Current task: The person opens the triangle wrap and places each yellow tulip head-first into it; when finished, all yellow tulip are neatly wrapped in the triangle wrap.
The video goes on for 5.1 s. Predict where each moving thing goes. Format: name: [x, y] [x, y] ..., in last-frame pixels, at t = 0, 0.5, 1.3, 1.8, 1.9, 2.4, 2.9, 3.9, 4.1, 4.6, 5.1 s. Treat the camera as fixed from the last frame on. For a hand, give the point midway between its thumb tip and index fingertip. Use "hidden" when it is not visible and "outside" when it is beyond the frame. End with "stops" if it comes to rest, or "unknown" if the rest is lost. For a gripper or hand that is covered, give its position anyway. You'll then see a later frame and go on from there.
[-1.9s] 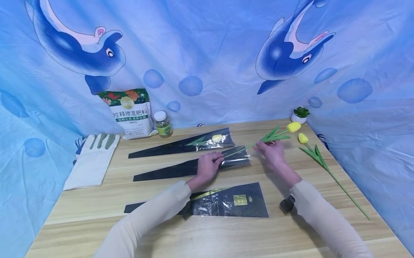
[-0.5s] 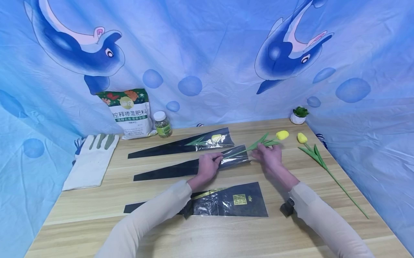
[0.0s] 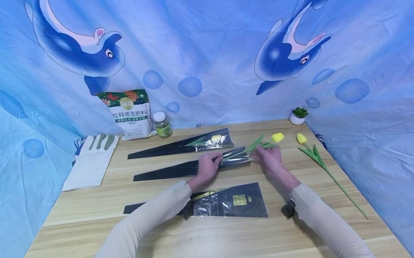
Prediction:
yellow tulip: [248, 150] [249, 150] [243, 153] [239, 155] [238, 155] [238, 157] [238, 158] [237, 160] [236, 160] [232, 161] [227, 161]
right hand: [256, 145] [263, 144] [256, 148] [251, 151] [251, 151] [252, 154] [252, 157] [269, 152] [268, 151] [262, 152] [255, 153]

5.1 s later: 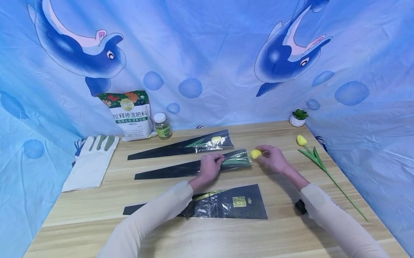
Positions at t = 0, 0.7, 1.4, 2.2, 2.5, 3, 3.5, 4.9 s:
yellow tulip: [227, 162] [222, 163] [220, 164] [219, 164] [210, 165] stops
left hand: [221, 159] [221, 159] [222, 159] [222, 159] [220, 160] [225, 195] [229, 202] [229, 194]
right hand: [255, 154] [251, 154] [245, 153] [244, 152] [250, 150] [267, 164] [268, 174] [264, 176]

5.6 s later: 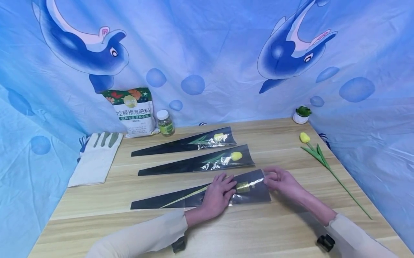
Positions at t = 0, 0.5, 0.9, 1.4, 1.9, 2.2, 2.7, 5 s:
left hand: [234, 188] [242, 187] [242, 184] stops
right hand: [262, 177] [261, 175] [259, 175] [263, 173] [259, 168] [263, 166] [264, 167] unknown

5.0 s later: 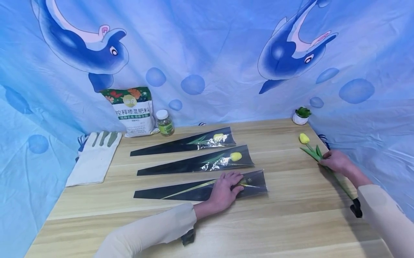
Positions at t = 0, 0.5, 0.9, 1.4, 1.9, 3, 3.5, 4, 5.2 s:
yellow tulip: hidden hidden hidden [319, 170] [312, 166] [309, 147] [294, 151] [287, 158] [277, 164]

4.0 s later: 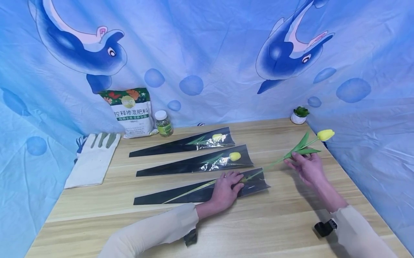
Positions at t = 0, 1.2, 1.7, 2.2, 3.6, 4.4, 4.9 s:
yellow tulip: [285, 157] [276, 164] [272, 168] [266, 171] [258, 176] [252, 179] [249, 180]
right hand: [292, 152] [293, 155] [288, 160] [283, 164] [281, 169] [274, 176] [270, 181]

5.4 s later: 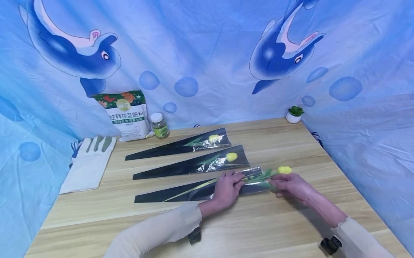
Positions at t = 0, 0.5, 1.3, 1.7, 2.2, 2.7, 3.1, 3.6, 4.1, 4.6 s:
yellow tulip: [246, 181] [244, 182] [244, 182] [241, 182] [234, 182] [228, 183] [222, 185] [219, 185] stops
right hand: [268, 184] [273, 183] [283, 175] [279, 173] [273, 174] [271, 174] [268, 174] [264, 170] [263, 170] [260, 170]

